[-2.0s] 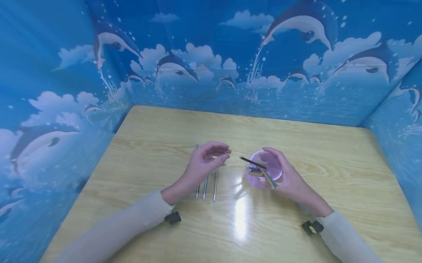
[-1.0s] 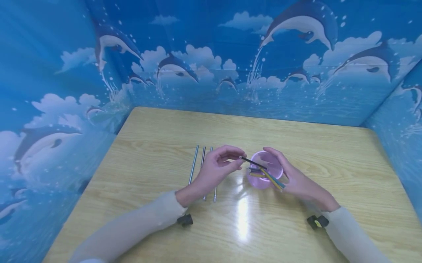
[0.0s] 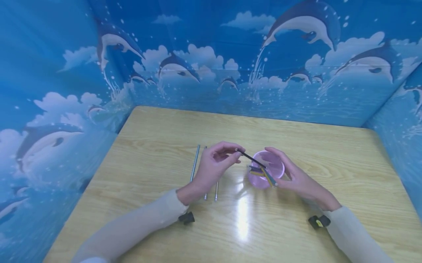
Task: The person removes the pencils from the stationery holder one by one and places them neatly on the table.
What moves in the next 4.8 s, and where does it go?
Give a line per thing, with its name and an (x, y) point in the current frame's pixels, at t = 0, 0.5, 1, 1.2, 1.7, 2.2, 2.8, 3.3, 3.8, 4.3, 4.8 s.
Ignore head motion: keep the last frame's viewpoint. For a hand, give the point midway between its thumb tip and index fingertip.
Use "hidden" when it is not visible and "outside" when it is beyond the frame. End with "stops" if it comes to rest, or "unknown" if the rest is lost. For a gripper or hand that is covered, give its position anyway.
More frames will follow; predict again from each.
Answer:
black pencil: (251, 159) (241, 152) (211, 142) (198, 147) (178, 158) (174, 168) (181, 166) (182, 167) stops
left hand: (240, 153) (225, 140) (196, 123) (187, 124) (174, 130) (177, 137) (188, 141) (191, 143) (187, 153) (186, 159) (186, 158)

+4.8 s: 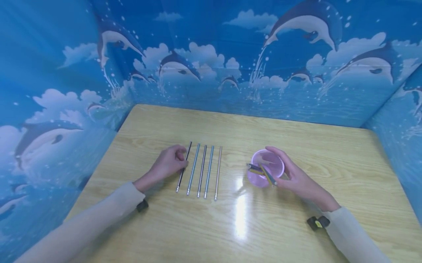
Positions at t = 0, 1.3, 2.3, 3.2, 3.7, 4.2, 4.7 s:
green pencil: (254, 167) (254, 167) (247, 158) (196, 142) (171, 145) (154, 148) (143, 150)
left hand: (186, 157) (247, 166) (234, 150) (186, 126) (157, 128) (138, 130) (126, 132)
right hand: (270, 164) (269, 163) (269, 164) (269, 164) (271, 162) (264, 160) (257, 166)

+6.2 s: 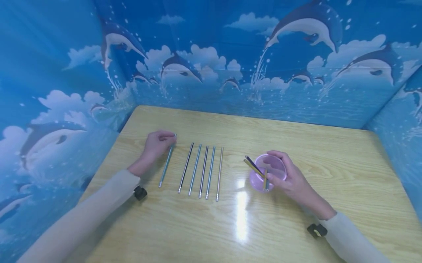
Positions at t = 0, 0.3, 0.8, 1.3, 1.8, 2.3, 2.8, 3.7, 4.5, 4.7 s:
green pencil: (167, 161) (172, 164) (174, 164) stops
yellow pencil: (254, 169) (254, 169) (254, 169) (254, 169) (254, 169) (254, 169) (254, 169) (254, 169) (265, 166) (265, 162)
left hand: (173, 136) (179, 141) (182, 143) (182, 142) (183, 143) (181, 140) (202, 146) (249, 165) (251, 161) (249, 157)

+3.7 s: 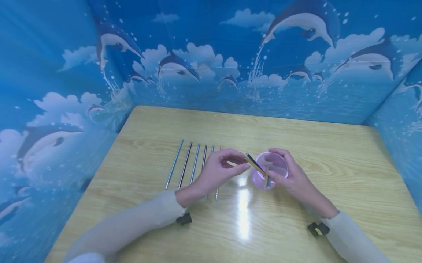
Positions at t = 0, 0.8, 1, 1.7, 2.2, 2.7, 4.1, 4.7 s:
yellow pencil: (255, 166) (255, 165) (253, 162) (240, 148) (217, 144) (192, 151) (157, 158) (162, 161)
left hand: (247, 163) (248, 159) (247, 156) (227, 135) (205, 125) (182, 123) (161, 131) (168, 138)

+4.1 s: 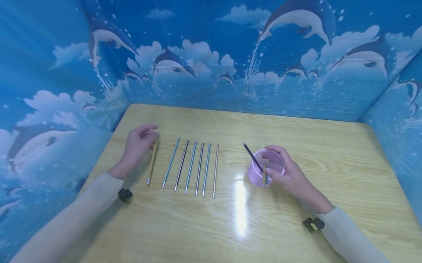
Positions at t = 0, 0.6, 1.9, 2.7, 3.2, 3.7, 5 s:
yellow pencil: (153, 157) (158, 160) (160, 163) stops
left hand: (157, 130) (164, 137) (167, 140) (162, 133) (185, 130) (223, 142) (243, 139)

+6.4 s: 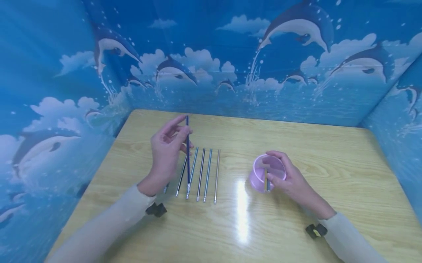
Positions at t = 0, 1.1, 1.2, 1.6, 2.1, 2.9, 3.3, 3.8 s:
dark blue pencil: (188, 153) (151, 162) (149, 162) (146, 162) (151, 164) stops
left hand: (186, 121) (153, 134) (152, 135) (152, 138) (159, 143) stops

